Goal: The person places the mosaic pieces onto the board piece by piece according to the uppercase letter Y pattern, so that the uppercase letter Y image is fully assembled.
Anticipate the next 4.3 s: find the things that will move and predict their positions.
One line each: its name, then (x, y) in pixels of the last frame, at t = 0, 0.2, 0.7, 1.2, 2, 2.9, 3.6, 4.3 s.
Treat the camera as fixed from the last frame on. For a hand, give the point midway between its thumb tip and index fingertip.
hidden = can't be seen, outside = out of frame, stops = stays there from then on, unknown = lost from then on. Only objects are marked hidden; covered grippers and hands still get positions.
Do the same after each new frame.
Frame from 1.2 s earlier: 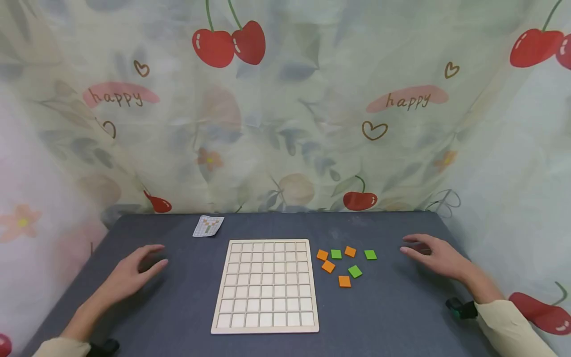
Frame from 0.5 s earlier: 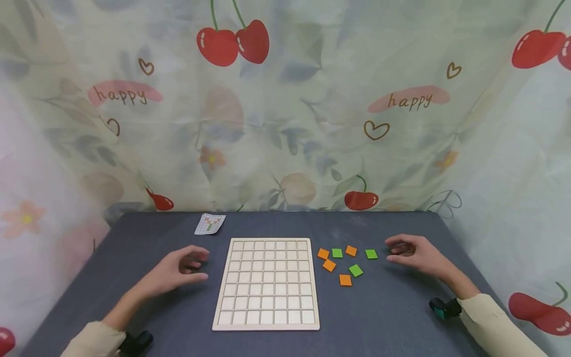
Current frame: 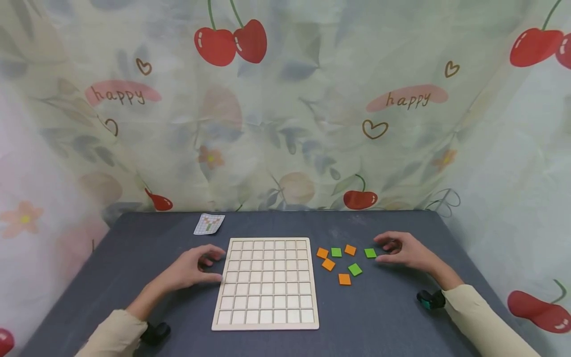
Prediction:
green square mosaic tile: (370, 253) (370, 253) (370, 253) (370, 254) (370, 252) (346, 251) (324, 258) (295, 279)
right hand: (373, 247) (369, 248) (365, 250) (366, 251) (366, 250) (342, 250) (321, 257) (294, 276)

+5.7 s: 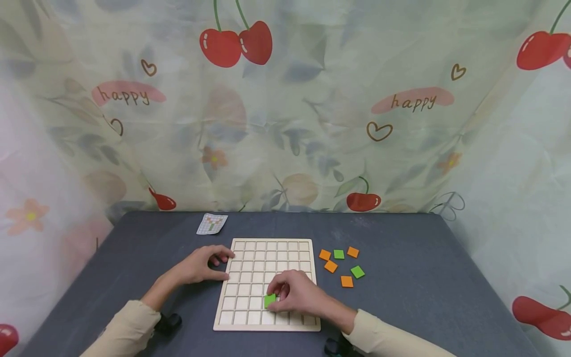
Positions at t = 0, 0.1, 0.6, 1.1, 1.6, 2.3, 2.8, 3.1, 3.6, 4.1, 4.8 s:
right hand: (268, 298) (268, 298) (267, 298) (267, 299) (275, 295) (307, 286) (335, 276) (346, 274) (357, 269) stops

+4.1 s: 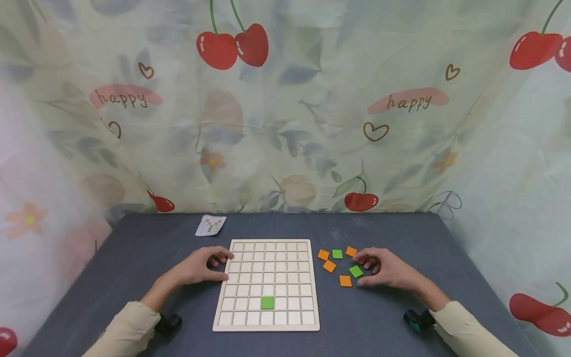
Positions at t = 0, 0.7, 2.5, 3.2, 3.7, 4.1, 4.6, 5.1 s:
green square mosaic tile: (356, 271) (355, 272) (345, 275) (332, 281) (320, 287) (309, 287) (298, 287) (288, 287)
right hand: (353, 268) (353, 269) (342, 273) (329, 278) (318, 283) (308, 284) (297, 284) (286, 283)

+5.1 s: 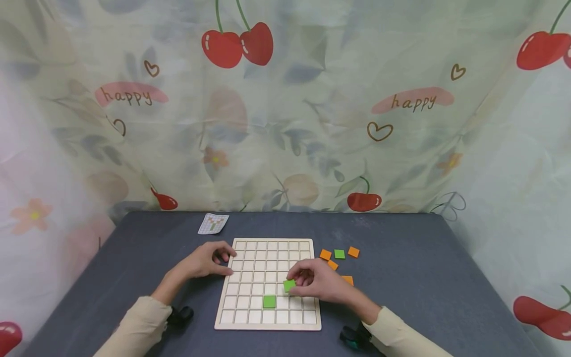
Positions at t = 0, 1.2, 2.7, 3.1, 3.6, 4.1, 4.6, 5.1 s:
green square mosaic tile: (290, 286) (274, 286) (270, 288) stops
right hand: (288, 282) (271, 283) (268, 285) (268, 285) (282, 277) (309, 275) (330, 272) (341, 262)

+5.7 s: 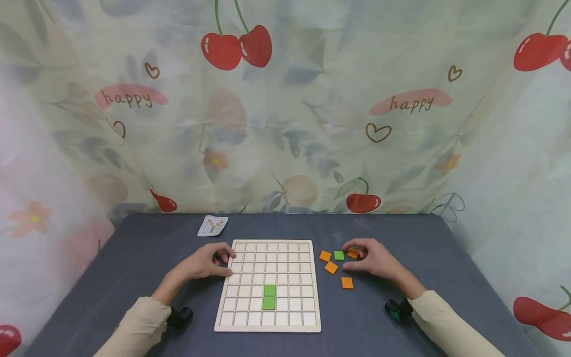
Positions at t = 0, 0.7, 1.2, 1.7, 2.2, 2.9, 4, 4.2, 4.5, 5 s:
green square mosaic tile: (339, 255) (339, 255) (338, 255) (338, 252) (338, 253) (332, 261) (307, 269) (303, 271) (296, 271) (286, 274)
right hand: (341, 256) (337, 253) (337, 253) (336, 252) (336, 253) (330, 259) (305, 268) (302, 268) (295, 269) (285, 273)

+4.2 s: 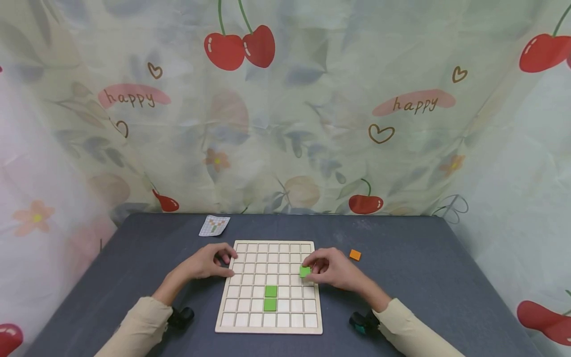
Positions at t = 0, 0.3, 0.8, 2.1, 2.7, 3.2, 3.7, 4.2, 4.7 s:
green square mosaic tile: (305, 272) (298, 272) (288, 276) (275, 278) stops
right hand: (303, 269) (297, 270) (287, 274) (273, 275) (270, 275) (270, 276) (275, 273) (297, 272) (319, 272)

